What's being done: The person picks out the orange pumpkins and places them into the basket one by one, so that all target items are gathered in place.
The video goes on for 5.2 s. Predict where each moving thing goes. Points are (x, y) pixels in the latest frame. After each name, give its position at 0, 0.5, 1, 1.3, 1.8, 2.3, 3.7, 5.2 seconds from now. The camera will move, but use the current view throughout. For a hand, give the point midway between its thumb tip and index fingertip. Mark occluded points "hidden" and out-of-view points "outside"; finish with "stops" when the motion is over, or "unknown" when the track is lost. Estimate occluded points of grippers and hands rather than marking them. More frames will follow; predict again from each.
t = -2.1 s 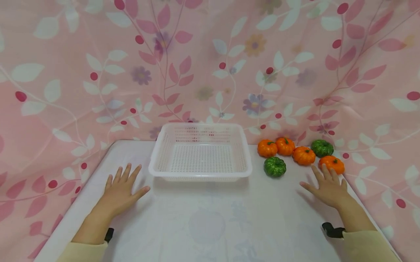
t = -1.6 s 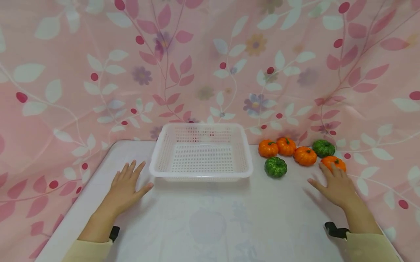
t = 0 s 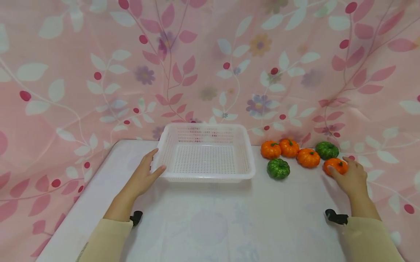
small orange pumpkin: (335, 167) (335, 167) (335, 167) (335, 168) (336, 167) (336, 168) (337, 164) (285, 150)
right hand: (338, 162) (340, 163) (340, 163) (341, 164) (342, 165) (342, 166) (342, 161) (286, 147)

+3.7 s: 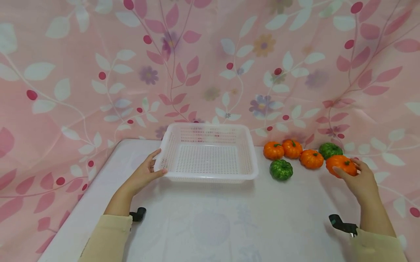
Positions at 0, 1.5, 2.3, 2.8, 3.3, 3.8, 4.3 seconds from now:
small orange pumpkin: (341, 166) (288, 151) (245, 153) (228, 153) (213, 152) (201, 152) (190, 153)
right hand: (346, 163) (289, 148) (244, 151) (227, 151) (211, 151) (198, 151) (187, 152)

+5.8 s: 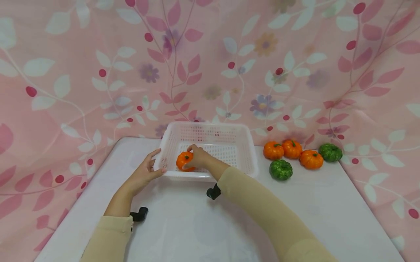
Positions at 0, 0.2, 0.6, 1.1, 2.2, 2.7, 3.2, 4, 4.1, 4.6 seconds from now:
right hand: (183, 160) (183, 160) (183, 158) (186, 155) (208, 152) (233, 144) (263, 139) (298, 144) (301, 146) (312, 151)

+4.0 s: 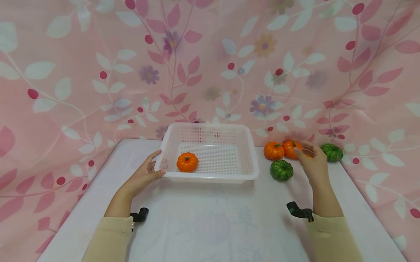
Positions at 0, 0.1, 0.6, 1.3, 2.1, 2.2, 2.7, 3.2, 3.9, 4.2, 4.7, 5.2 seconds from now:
small orange pumpkin: (311, 160) (311, 160) (311, 160) (311, 160) (311, 159) (311, 159) (311, 159) (313, 158) (315, 151) (311, 147) (297, 139) (283, 135)
right hand: (298, 144) (301, 146) (312, 151) (319, 155) (318, 158) (318, 158) (319, 158) (320, 156) (320, 148) (315, 144) (302, 136) (289, 133)

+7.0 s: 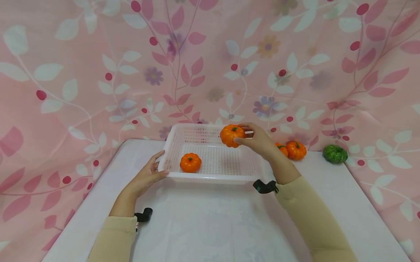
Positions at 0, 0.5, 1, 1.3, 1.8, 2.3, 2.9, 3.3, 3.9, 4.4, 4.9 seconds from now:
small orange pumpkin: (232, 135) (220, 137) (214, 138) (213, 140) (207, 144) (207, 147) stops
right hand: (234, 132) (222, 134) (214, 135) (213, 136) (207, 141) (206, 143) (206, 145) (206, 144) (210, 142) (215, 139) (221, 141)

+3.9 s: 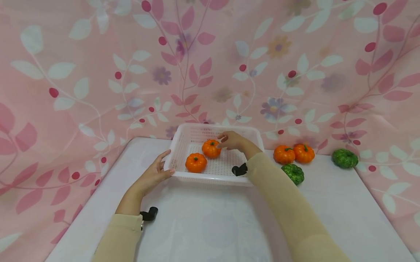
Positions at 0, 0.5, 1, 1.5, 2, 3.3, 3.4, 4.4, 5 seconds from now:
right hand: (216, 142) (221, 140) (228, 142) (239, 142) (251, 146) (290, 152) (295, 153) (310, 154) (311, 154)

